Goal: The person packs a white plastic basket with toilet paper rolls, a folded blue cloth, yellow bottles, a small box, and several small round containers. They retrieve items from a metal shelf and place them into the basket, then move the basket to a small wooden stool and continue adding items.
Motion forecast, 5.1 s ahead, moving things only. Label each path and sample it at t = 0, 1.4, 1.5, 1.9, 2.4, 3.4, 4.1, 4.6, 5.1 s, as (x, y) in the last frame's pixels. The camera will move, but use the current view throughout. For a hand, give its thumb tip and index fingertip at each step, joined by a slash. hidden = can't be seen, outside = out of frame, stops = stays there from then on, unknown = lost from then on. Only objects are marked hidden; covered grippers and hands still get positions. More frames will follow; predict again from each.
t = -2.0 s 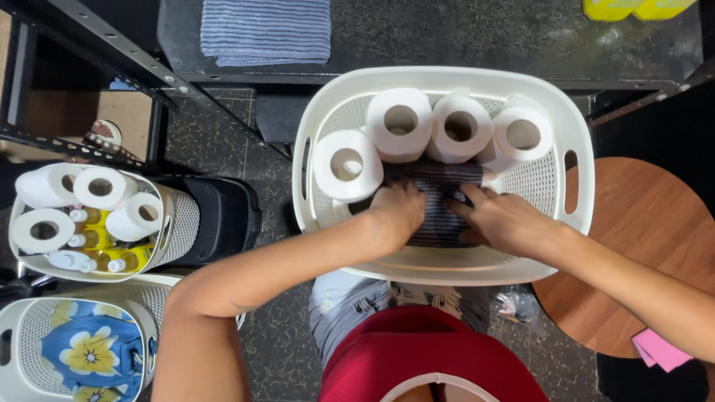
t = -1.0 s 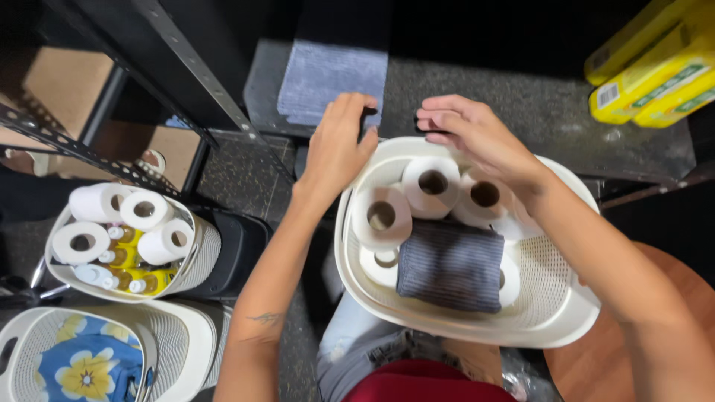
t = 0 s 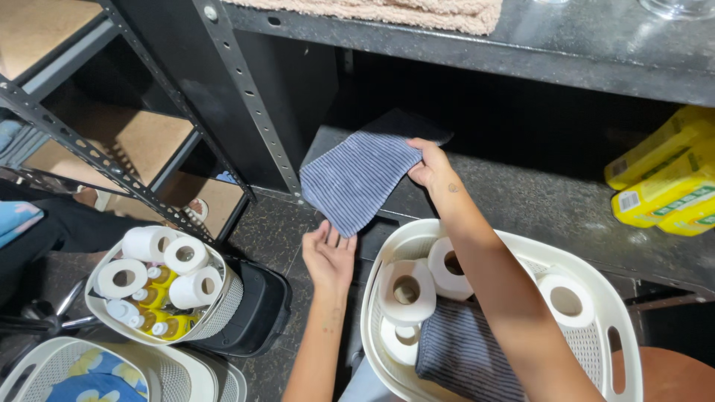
blue striped cloth with tag: (363, 173) (543, 256) (539, 257) (532, 274) (534, 314) (485, 346) (476, 347) (476, 351) (486, 363)
left hand: (323, 235)/(328, 231) (475, 277)/(500, 242) (491, 291)/(517, 252) (490, 266)/(536, 267) (499, 313)/(548, 294) (432, 377)/(464, 337) (429, 381)/(455, 337) (443, 370)/(459, 339) (349, 272)/(359, 266)
right hand: (402, 139)/(402, 141) (578, 295)/(595, 255) (545, 307)/(576, 260) (474, 351)/(511, 274) (593, 332)/(601, 264) (529, 393)/(500, 356) outside/(493, 371) outside/(500, 357) (683, 380)/(669, 373)

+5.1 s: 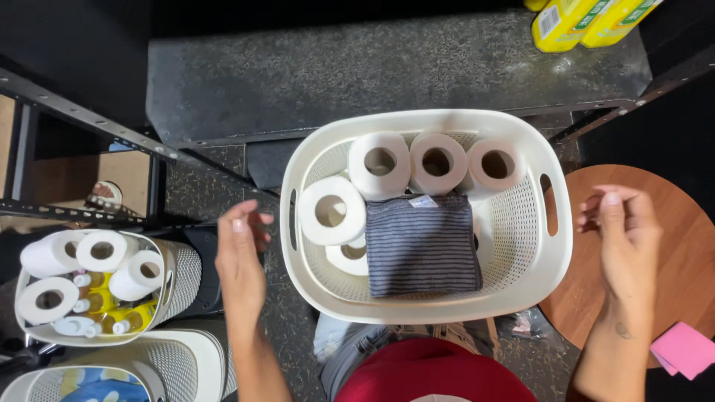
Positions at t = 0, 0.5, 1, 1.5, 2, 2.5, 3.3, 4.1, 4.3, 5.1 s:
white plastic basket: (426, 217) (424, 221) (457, 229) (576, 253) (590, 268) (425, 216) (433, 214) stops
yellow drink bottle: (565, 22) (565, 22) (565, 22) (565, 22) (565, 22) (565, 22) (565, 22) outside outside (525, 123)
left hand: (237, 228)/(257, 212) (281, 226)/(298, 242) (314, 209)/(329, 237) (464, 184)/(458, 206) (456, 199)/(459, 221) (284, 225)/(300, 242) (445, 116)/(454, 106) outside (612, 7)/outside (542, 165)/(511, 132)
right hand: (611, 201)/(597, 199) (574, 201)/(544, 206) (626, 224)/(588, 227) outside outside (563, 195)/(545, 199) (626, 100)/(638, 73) (592, 36)/(629, 1) (594, 35)/outside (552, 161)/(545, 90)

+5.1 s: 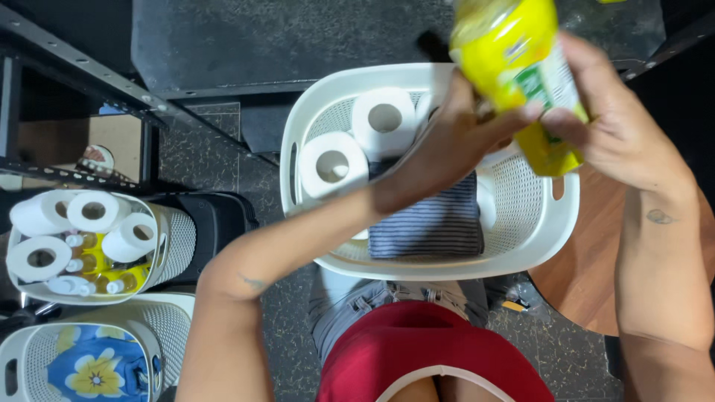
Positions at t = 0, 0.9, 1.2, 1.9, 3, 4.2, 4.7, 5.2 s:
yellow drink bottle: (523, 78) (429, 246) (430, 248) (433, 254) stops
yellow drink bottle: outside outside outside outside outside (488, 123) (419, 201) (420, 204)
left hand: (536, 119)/(509, 88) (381, 275)/(379, 230) (373, 265)/(381, 232) (386, 244)/(386, 206) outside (458, 156)/(454, 99) (367, 228)/(363, 209) (352, 221)/(366, 203)
right hand: (547, 118)/(546, 43) (435, 246)/(409, 230) (433, 255)/(419, 239) (460, 232)/(437, 199) outside (519, 168)/(517, 111) (472, 224)/(438, 184) (443, 239)/(430, 194)

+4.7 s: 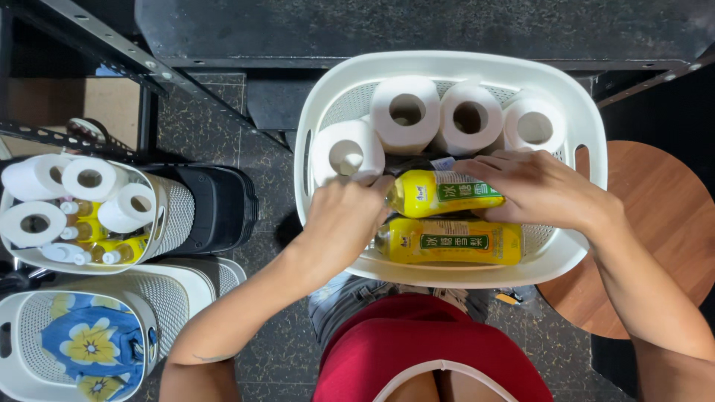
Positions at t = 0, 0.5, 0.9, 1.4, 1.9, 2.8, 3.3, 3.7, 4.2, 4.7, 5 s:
yellow drink bottle: (445, 191) (443, 196) (454, 195) (458, 199) (456, 196) (453, 210) stops
yellow drink bottle: outside outside outside outside outside outside outside outside outside (607, 148) (569, 179)
left hand: (384, 214)/(383, 195) (369, 205)/(385, 187) (367, 202)/(390, 182) (386, 210)/(429, 183) (372, 210)/(418, 178) outside outside outside outside (637, 182)/(602, 133) (588, 203)/(554, 164)
right hand: (494, 218)/(463, 173) (461, 230)/(451, 183) (483, 199)/(467, 176) (507, 196)/(495, 177) (501, 208)/(520, 168) outside outside outside outside (623, 187)/(678, 125) (581, 216)/(624, 153)

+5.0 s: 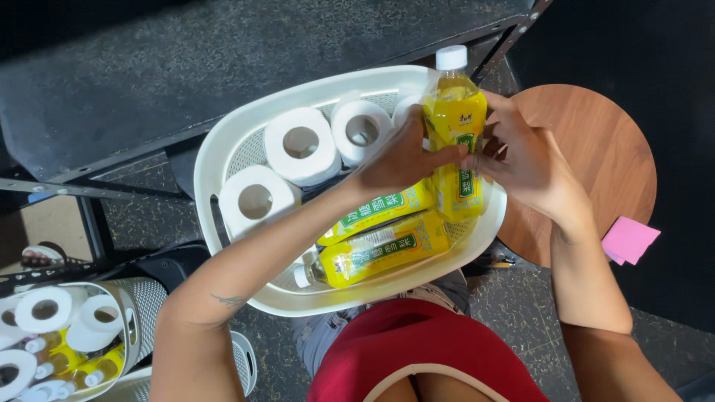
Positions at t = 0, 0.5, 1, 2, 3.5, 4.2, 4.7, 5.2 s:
yellow drink bottle: outside outside outside outside outside (518, 166) (476, 185) (476, 183)
left hand: (465, 155)/(434, 132) (459, 190)/(445, 136) (456, 176)/(448, 120) outside outside (524, 231)/(488, 146) (477, 223)/(454, 157) (472, 223)/(455, 171)
right hand: (464, 169)/(472, 104) (470, 184)/(477, 128) (470, 168)/(470, 117) outside outside (500, 216)/(559, 126) (472, 220)/(494, 160) (460, 217)/(495, 152)

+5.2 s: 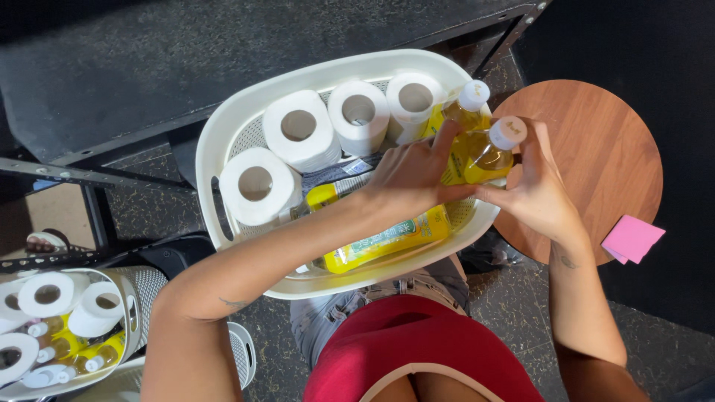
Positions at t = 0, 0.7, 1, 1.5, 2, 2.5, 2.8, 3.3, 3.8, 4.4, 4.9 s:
white plastic basket: (350, 174) (352, 180) (350, 194) (315, 195) (309, 193) (210, 331) stops
yellow drink bottle: (480, 156) (452, 175) stops
left hand: (475, 196)/(460, 144) (236, 192)/(209, 157) (223, 226)/(206, 185) (201, 233)/(179, 189) (191, 227)/(170, 194) (51, 196)/outside unknown
right hand: (464, 194)/(500, 128) (518, 186)/(513, 132) (488, 144)/(478, 115) (449, 135)/(435, 113) (466, 122)/(443, 111) outside unknown

